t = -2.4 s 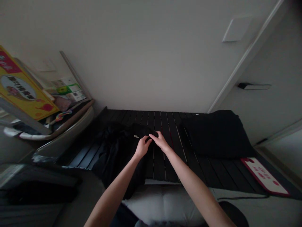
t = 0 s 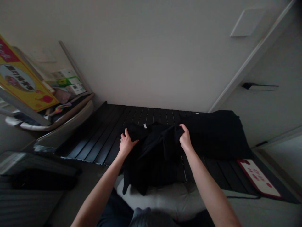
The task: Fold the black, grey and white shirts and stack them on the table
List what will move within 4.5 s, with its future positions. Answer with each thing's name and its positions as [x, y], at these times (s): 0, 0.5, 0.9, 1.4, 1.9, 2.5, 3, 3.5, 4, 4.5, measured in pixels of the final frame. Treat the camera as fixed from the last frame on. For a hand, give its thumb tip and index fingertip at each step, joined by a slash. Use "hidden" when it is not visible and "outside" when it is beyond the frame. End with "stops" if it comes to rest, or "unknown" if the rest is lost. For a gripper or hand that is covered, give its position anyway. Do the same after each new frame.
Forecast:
black shirt with white logo: [156, 150] [157, 143] [155, 139] [154, 140] [157, 143] [151, 154] [146, 149] [145, 150] [163, 172] [164, 139]
black shirt with faint grey logo: [134, 139] [127, 140] [114, 134] [112, 132] [100, 138] [103, 142] stops
left hand: [137, 139]/[127, 130] [115, 132]/[116, 127] [98, 123]/[94, 121] [136, 135]/[136, 128] [109, 136]/[113, 131] [154, 142]/[153, 126] [130, 129]/[131, 129] [136, 157]/[132, 142] [150, 169]/[152, 161] [131, 128]/[132, 123]
right hand: [177, 130]/[177, 129] [195, 126]/[196, 126] [210, 125]/[210, 123] [190, 121]/[192, 121] [195, 124]/[198, 122] [160, 137]/[157, 133] [166, 134]/[170, 124] [158, 127]/[158, 127] [186, 117]/[185, 117] [195, 111]/[196, 113]

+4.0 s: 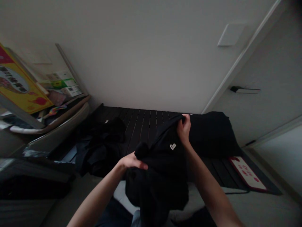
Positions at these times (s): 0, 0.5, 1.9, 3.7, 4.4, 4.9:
black shirt with white logo: [160, 170] [161, 139] [154, 148] [152, 155] [150, 153] [149, 152]
left hand: [147, 168]/[149, 160] [129, 129]/[129, 124] [138, 125]/[136, 122] [114, 151]/[111, 144] [122, 128]/[116, 125] [115, 117]/[114, 119]
right hand: [181, 117]/[180, 118] [189, 112]/[190, 114] [162, 126]/[165, 121] [193, 155]/[191, 152] [174, 134]/[173, 127] unknown

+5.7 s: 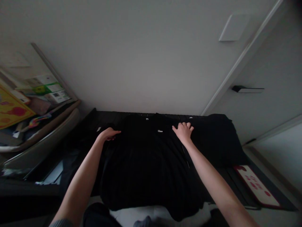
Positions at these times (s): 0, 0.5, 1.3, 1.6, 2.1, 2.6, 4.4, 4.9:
left hand: [122, 134]/[116, 136] [119, 123]/[116, 128] [112, 126]/[102, 121] [115, 124]/[114, 115] [132, 131]/[131, 128] [135, 131]/[136, 130] [153, 129]/[149, 128] unknown
right hand: [175, 127]/[179, 128] [178, 131]/[175, 124] [186, 127]/[200, 125] [185, 127]/[189, 124] [179, 126]/[180, 126] [173, 123]/[173, 122] [157, 138]/[159, 130] [167, 164]/[168, 157]

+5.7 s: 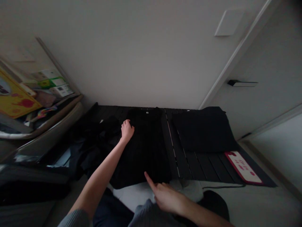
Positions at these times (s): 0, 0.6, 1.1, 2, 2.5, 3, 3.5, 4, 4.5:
black shirt with white logo: [144, 151] [140, 153] [140, 155] [142, 149] [146, 150] [146, 152] [147, 164] [147, 174] [145, 158]
left hand: [132, 127]/[131, 122] [119, 151]/[118, 150] [119, 160]/[120, 156] [124, 195]/[134, 184] [123, 186]/[128, 175] [126, 190]/[130, 176] [131, 219]/[134, 190] [120, 212]/[127, 197] [124, 168]/[128, 154]
right hand: [160, 200]/[146, 175] [149, 147]/[145, 144] [132, 137]/[127, 135] [152, 149]/[144, 144] [170, 185]/[162, 181] [170, 192]/[166, 188] [169, 208]/[164, 207] [177, 202]/[165, 191] [164, 171]/[161, 157]

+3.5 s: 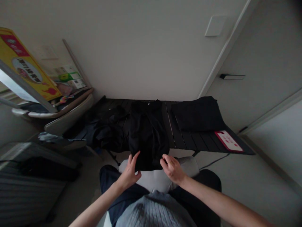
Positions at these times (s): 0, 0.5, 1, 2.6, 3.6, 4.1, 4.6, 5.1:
black shirt with white logo: [148, 136] [148, 133] [147, 125] [146, 113] [193, 108] [199, 111] stops
black shirt with faint grey logo: [107, 129] [107, 129] [107, 129] [107, 129] [107, 129] [107, 129] [104, 131] [127, 128]
left hand: [136, 172]/[138, 152] [129, 155]/[134, 146] [131, 131]/[134, 122] [138, 107]/[132, 105] [177, 106]/[173, 97] [139, 112]/[139, 109] [122, 115]/[122, 116] [159, 117]/[157, 119]
right hand: [165, 161]/[161, 162] [170, 150]/[162, 143] [161, 135]/[159, 125] [156, 108]/[158, 105] unknown

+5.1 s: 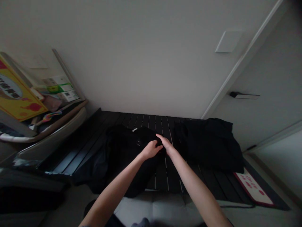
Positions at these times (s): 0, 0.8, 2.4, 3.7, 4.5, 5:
black shirt with faint grey logo: [123, 158] [143, 163] [144, 156] [148, 159] [147, 154] [147, 156]
left hand: [163, 147]/[160, 149] [130, 136]/[128, 135] [121, 122]/[114, 114] unknown
right hand: [157, 137]/[156, 137] [166, 133]/[167, 128] [156, 123]/[159, 111] [167, 122]/[170, 116] [161, 155]/[160, 150] [162, 164]/[160, 165]

